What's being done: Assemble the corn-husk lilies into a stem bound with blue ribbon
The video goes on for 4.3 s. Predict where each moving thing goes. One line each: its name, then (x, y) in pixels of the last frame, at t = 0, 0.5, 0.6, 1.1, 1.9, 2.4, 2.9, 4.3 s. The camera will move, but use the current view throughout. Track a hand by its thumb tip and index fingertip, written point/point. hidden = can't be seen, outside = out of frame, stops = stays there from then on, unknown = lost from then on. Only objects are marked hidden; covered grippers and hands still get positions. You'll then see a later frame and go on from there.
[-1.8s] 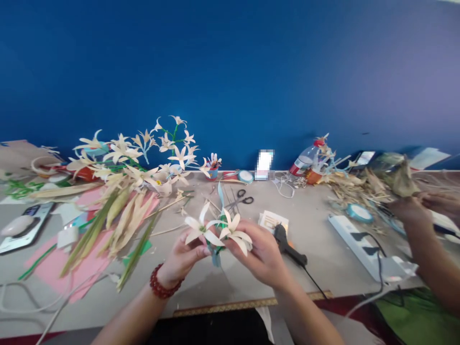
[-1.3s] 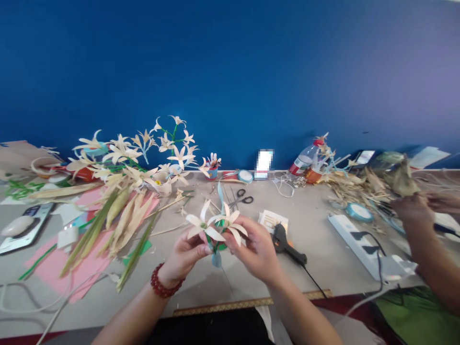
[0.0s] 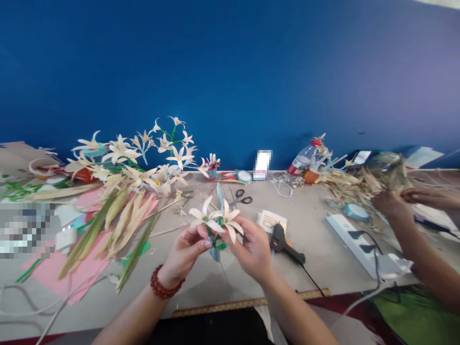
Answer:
right hand: (223, 230)/(224, 237) (223, 229)/(225, 236) (224, 229)/(225, 235) (225, 228)/(226, 235) (224, 228)/(227, 236) (223, 228)/(224, 233) (223, 228)/(222, 227) (217, 247)/(217, 248)

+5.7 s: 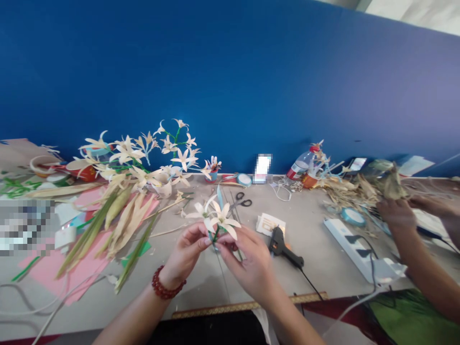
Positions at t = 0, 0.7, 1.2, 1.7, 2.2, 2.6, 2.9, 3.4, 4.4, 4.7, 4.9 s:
corn-husk lily sprig with green stems and blue ribbon: (214, 224) (214, 222) (215, 220) (214, 219) (213, 221) (215, 223) (211, 220) (209, 220) (208, 219) (208, 219) (205, 220)

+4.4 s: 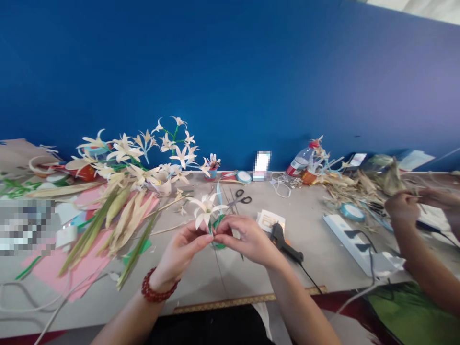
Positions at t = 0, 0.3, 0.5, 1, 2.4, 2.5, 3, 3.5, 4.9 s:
corn-husk lily sprig with green stems and blue ribbon: (208, 216) (208, 216) (204, 217) (203, 219) (197, 213) (196, 214) (192, 218) (199, 215) (200, 214)

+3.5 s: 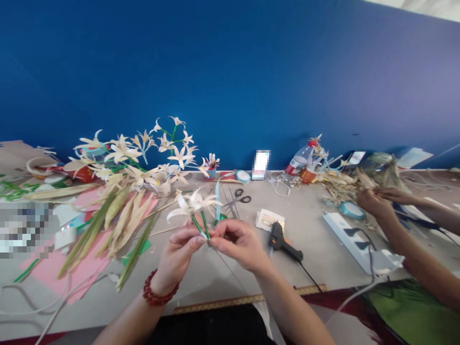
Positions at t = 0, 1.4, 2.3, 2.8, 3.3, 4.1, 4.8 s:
corn-husk lily sprig with green stems and blue ribbon: (198, 215) (199, 214) (199, 214) (198, 212) (201, 208) (206, 207) (207, 210)
left hand: (202, 238)/(203, 234) (208, 233)/(205, 228) (206, 233)/(206, 231) (208, 230)/(204, 231) (208, 230)/(207, 231) (211, 227)/(210, 230) (205, 232)/(208, 231)
right hand: (210, 239)/(215, 244) (213, 234)/(213, 239) (212, 236)/(216, 240) (209, 239)/(210, 234) (210, 239)/(214, 239) (216, 231)/(218, 238) (213, 235)/(218, 241)

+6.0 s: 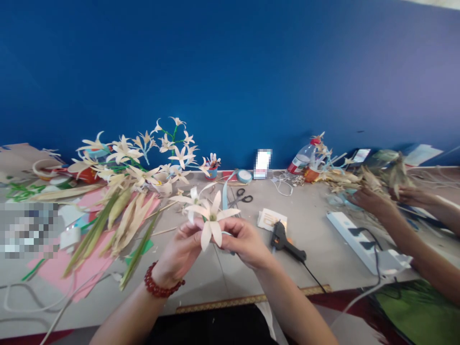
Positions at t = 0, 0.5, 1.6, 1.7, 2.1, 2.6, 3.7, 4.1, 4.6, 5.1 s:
corn-husk lily sprig with green stems and blue ribbon: (208, 217) (193, 212) (196, 208) (199, 208) (204, 208) (203, 207) (215, 205) stops
right hand: (214, 237)/(215, 240) (213, 232)/(214, 235) (213, 236)/(217, 237) (212, 235)/(215, 236) (213, 234)/(218, 234) (214, 232)/(220, 237) (216, 221)/(220, 219) (215, 221)/(218, 220) (217, 219)/(220, 218) (216, 219)/(218, 222)

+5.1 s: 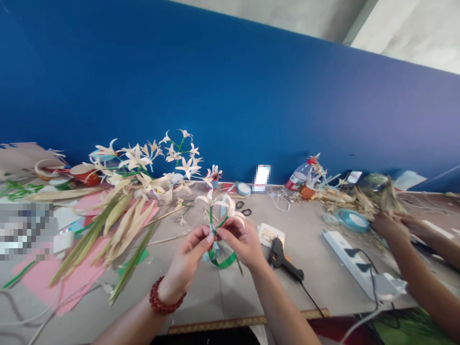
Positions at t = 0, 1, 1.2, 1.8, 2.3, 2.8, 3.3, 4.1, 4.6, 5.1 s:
corn-husk lily sprig with green stems and blue ribbon: (218, 217) (219, 223) (219, 225) (209, 216) (213, 218) (217, 222) (214, 228) (217, 222) stops
left hand: (213, 235)/(212, 240) (213, 236)/(212, 239) (213, 237)/(212, 239) (207, 229)/(205, 232) (209, 233)/(208, 236) (211, 236)/(209, 240) (210, 235)/(210, 240) (212, 236)/(211, 239) (213, 237)/(212, 243) (213, 239)/(212, 245)

